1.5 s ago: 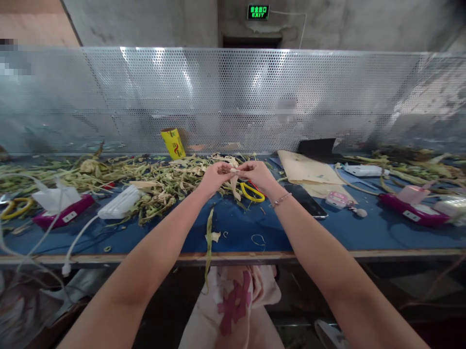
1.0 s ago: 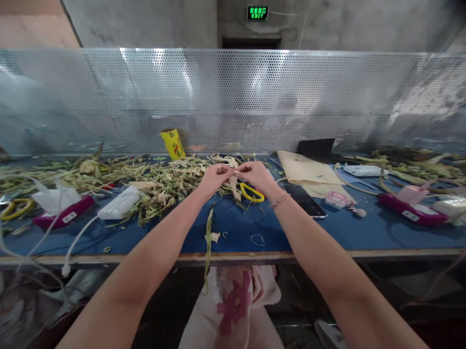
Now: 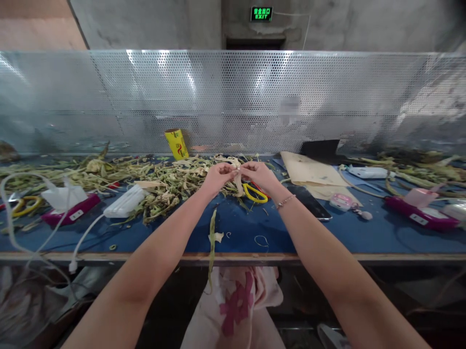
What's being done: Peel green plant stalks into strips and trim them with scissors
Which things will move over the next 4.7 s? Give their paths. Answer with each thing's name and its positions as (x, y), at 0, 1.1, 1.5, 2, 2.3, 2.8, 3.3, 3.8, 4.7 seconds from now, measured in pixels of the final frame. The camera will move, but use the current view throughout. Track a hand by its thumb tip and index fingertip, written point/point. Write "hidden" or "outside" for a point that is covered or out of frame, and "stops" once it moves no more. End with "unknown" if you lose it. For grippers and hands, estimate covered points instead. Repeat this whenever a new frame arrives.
pale dried stalk strip: (238, 181) (240, 180) (239, 181) (239, 182) (240, 183) (237, 176) (225, 162) (203, 144) (217, 147)
scissors with yellow and red handles: (253, 192) (253, 192) (253, 192) (253, 192) (253, 192) (253, 192) (251, 182) (239, 172) (234, 178)
left hand: (241, 173)/(235, 171) (242, 172)/(236, 172) (240, 174)/(236, 175) (239, 172)/(234, 173) (242, 178)/(237, 177) (233, 171)/(231, 171) (215, 159)/(212, 160) (199, 156)/(196, 159) (212, 160)/(209, 160)
right hand: (236, 170)/(239, 173) (237, 172)/(237, 173) (237, 172)/(239, 174) (236, 173)/(238, 174) (238, 174)/(237, 176) (249, 183)/(248, 182) (250, 180)/(255, 179) (237, 181)/(244, 172) (231, 182)/(237, 178)

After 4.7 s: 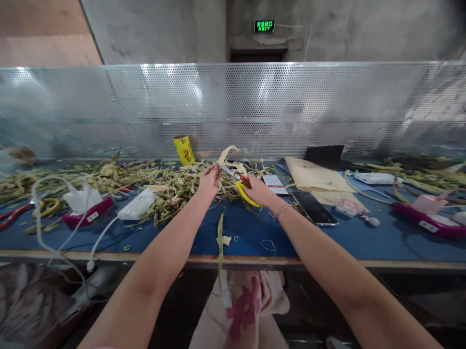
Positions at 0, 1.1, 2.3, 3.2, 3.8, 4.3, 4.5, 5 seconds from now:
pale dried stalk strip: (224, 153) (218, 168) (220, 170) (220, 170) (223, 169) (231, 173) (237, 176) (240, 179)
scissors with yellow and red handles: (241, 182) (249, 180) (248, 181) (249, 183) (253, 179) (261, 195) stops
left hand: (220, 165)/(217, 165) (220, 168)/(218, 169) (225, 170)/(223, 171) (224, 171)/(223, 171) (226, 170)/(223, 170) (234, 174)/(230, 172) (240, 180)/(237, 178) (243, 186)/(242, 182)
right hand: (238, 187)/(244, 183) (248, 185)/(255, 178) (248, 186)/(253, 183) (248, 187)/(254, 185) (254, 181)/(258, 182) (250, 179)/(247, 173) (246, 180)/(236, 169) (243, 181)/(238, 182)

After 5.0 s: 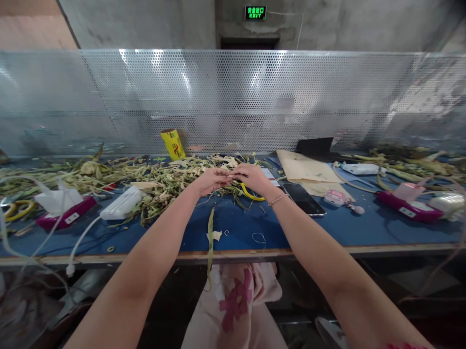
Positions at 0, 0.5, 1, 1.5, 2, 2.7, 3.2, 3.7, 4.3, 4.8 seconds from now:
left hand: (232, 180)/(231, 177) (233, 169)/(230, 168) (233, 170)/(229, 170) (231, 169)/(230, 169) (236, 194)/(225, 195) (231, 186)/(232, 179) (233, 178)/(230, 170) (234, 176)/(227, 166) (234, 180)/(231, 170) (237, 180)/(235, 175)
right hand: (233, 176)/(228, 177) (233, 170)/(232, 170) (233, 168)/(232, 169) (232, 170)/(231, 170) (244, 163)/(244, 164) (244, 165)/(243, 166) (237, 167)/(236, 166) (236, 166)/(236, 166) (235, 168)/(235, 168) (234, 169)/(236, 170)

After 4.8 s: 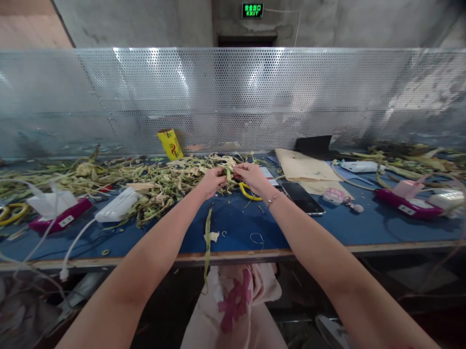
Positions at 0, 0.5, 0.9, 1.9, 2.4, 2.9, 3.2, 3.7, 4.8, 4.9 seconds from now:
left hand: (235, 180)/(232, 175) (233, 181)/(234, 171) (234, 172)/(231, 170) (229, 166)/(223, 174) (229, 166)/(221, 174) (233, 170)/(224, 176) (232, 167)/(226, 175) (231, 172)/(225, 174) (218, 168)/(215, 170) (221, 170)/(217, 171)
right hand: (231, 169)/(234, 170) (231, 169)/(234, 170) (230, 170)/(233, 170) (228, 170)/(230, 169) (227, 172)/(229, 172) (227, 171)/(227, 169) (228, 170)/(229, 169) (230, 169)/(231, 169) (229, 176)/(231, 182) (232, 171)/(234, 177)

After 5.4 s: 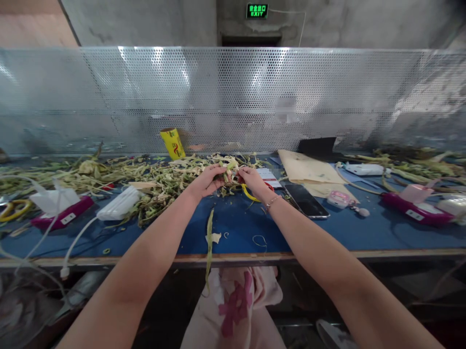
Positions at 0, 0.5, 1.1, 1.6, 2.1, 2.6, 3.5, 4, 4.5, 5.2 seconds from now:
short green plant stalk: (229, 172) (222, 172) (229, 169) (232, 173) (233, 172) (239, 176) (235, 174) (231, 171) (232, 169) (229, 170)
left hand: (228, 169)/(224, 171) (221, 163)/(219, 166) (226, 164)/(222, 167) (231, 171)/(225, 173) (237, 178)/(232, 176) (237, 180)/(236, 177) (237, 177)/(237, 172) (231, 167)/(228, 166) stops
right hand: (237, 171)/(236, 176) (223, 180)/(220, 177) (234, 168)/(233, 170) (238, 170)/(237, 169) (236, 171)/(238, 170) unknown

